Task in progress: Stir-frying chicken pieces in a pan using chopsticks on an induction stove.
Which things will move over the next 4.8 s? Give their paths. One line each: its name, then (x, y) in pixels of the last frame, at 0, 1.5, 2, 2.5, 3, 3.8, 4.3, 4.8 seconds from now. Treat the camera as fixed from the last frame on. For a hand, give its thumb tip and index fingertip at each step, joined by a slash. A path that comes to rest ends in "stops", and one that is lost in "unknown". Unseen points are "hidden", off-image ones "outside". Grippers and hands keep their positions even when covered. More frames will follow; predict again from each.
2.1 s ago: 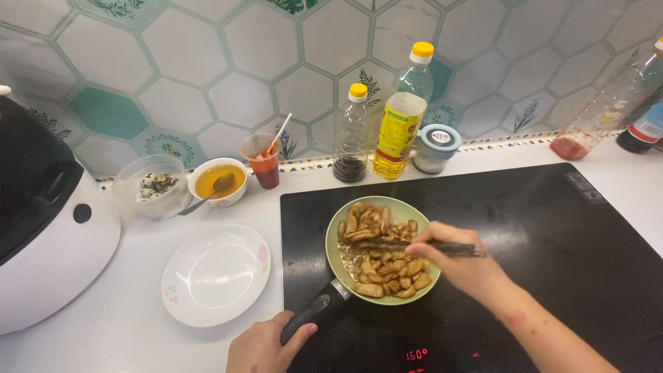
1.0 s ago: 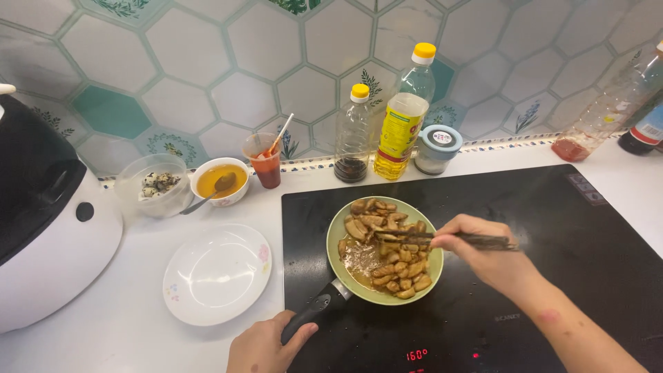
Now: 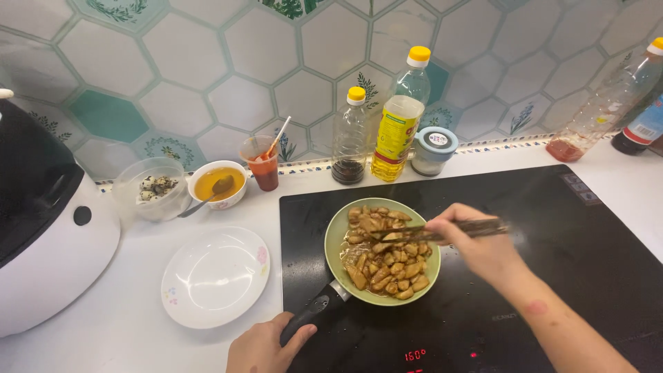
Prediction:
pair of dark wooden chopsticks: (438, 232) (461, 249) (469, 225) (459, 260) (463, 228) (445, 250) (441, 236) (443, 241)
right hand: (434, 224)/(431, 229) (453, 240)/(452, 246) (460, 218)/(462, 223) (449, 245)/(451, 255) (452, 227)/(454, 228) (438, 253)/(439, 250) (433, 229)/(438, 237) (437, 236)/(437, 241)

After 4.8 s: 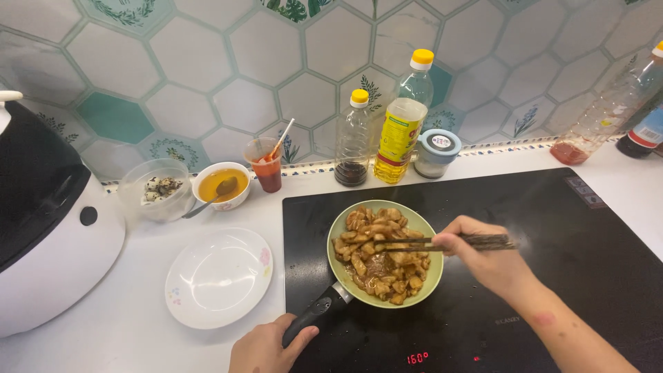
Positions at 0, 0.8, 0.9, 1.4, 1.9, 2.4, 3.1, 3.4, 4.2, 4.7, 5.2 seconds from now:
pair of dark wooden chopsticks: (445, 243) (395, 250) (414, 240) (441, 235) (425, 251) (440, 238) (467, 233) (471, 247) (473, 259) (424, 276) (435, 209)
right hand: (440, 239)/(439, 243) (381, 246)/(389, 249) (403, 235)/(404, 241) (435, 221)/(435, 232) (416, 253)/(417, 252) (435, 234)/(437, 238) (459, 227)/(460, 230) (463, 235)/(461, 242) (455, 238)/(467, 258) (410, 284)/(418, 280) (432, 207)/(433, 209)

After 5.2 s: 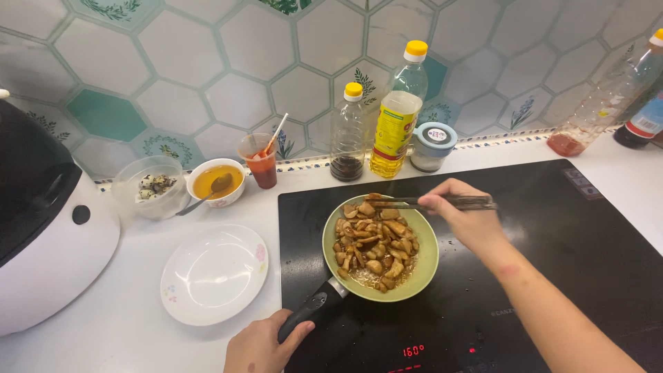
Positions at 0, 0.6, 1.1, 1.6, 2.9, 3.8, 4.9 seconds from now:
pair of dark wooden chopsticks: (431, 203) (406, 269) (447, 216) (428, 274) (471, 230) (419, 271) (419, 245)
left hand: (310, 325)/(294, 330) (311, 325)/(292, 327) (311, 326)/(293, 329) (311, 326)/(292, 331) (310, 327)/(292, 330) (311, 323)/(292, 317) (312, 325)/(299, 315)
right hand: (428, 200)/(429, 202) (393, 274)/(398, 272) (439, 213)/(440, 214) (422, 271)/(424, 275) (465, 220)/(462, 227) (414, 275)/(420, 274) (414, 248)/(416, 248)

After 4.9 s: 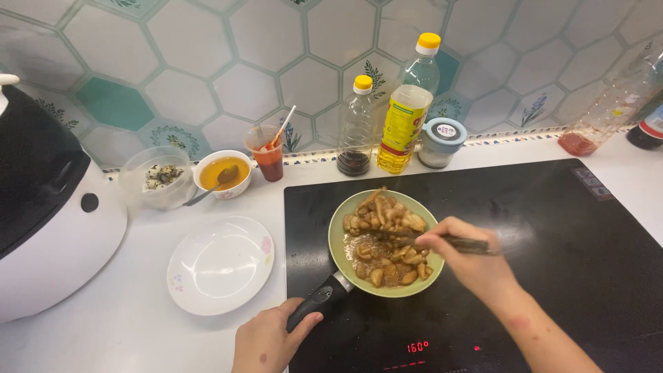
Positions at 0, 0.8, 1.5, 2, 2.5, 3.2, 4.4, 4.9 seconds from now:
pair of dark wooden chopsticks: (427, 240) (440, 207) (453, 221) (470, 221) (467, 246) (461, 251) (447, 259) (452, 209)
browned chicken pieces: (386, 240) (385, 245) (382, 252) (381, 254) (377, 254) (378, 247) (378, 244) (383, 241)
right hand: (421, 243)/(423, 243) (435, 198)/(435, 203) (445, 211)/(444, 217) (452, 210)/(456, 216) (462, 225)/(464, 235) (451, 248)/(455, 249) (441, 262)/(445, 261) (447, 196)/(447, 204)

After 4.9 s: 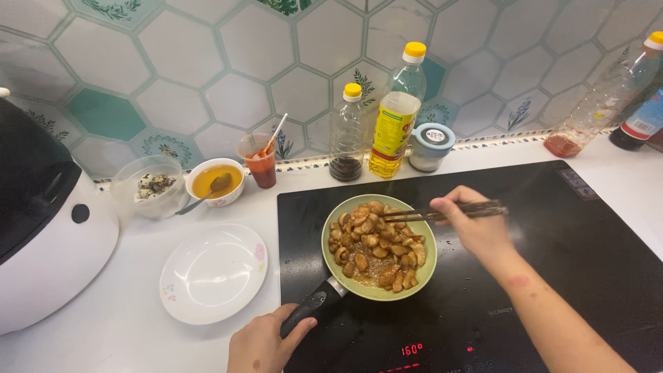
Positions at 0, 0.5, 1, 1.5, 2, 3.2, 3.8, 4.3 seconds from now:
pair of dark wooden chopsticks: (443, 213) (436, 246) (475, 208) (437, 231) (441, 225) (441, 256) (440, 243) (459, 235)
browned chicken pieces: (377, 246) (375, 251) (376, 251) (385, 249) (380, 251) (368, 260) (372, 252) (371, 254)
right hand: (438, 201)/(438, 208) (434, 224)/(433, 239) (484, 169)/(477, 196) (430, 225)/(428, 228) (443, 206)/(440, 218) (427, 243)/(438, 253) (433, 243)/(434, 243) (453, 228)/(453, 231)

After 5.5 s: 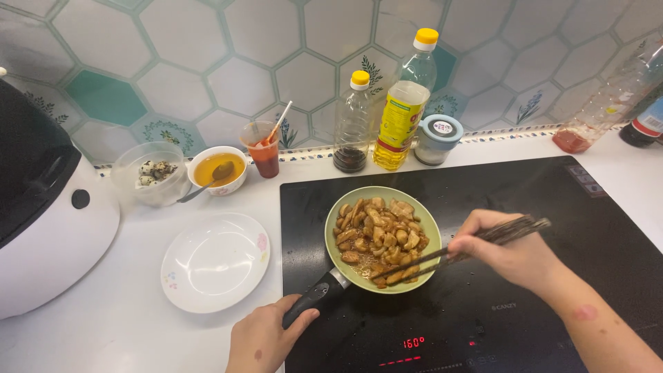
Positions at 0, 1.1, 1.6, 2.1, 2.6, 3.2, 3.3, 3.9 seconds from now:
pair of dark wooden chopsticks: (460, 253) (412, 216) (397, 234) (435, 224) (434, 237) (451, 209) (441, 210) (425, 228)
right hand: (457, 243)/(455, 246) (406, 211)/(409, 217) (380, 234)/(387, 236) (427, 218)/(432, 225) (421, 228)/(434, 235) (442, 205)/(441, 206) (434, 205)/(432, 207) (422, 226)/(424, 229)

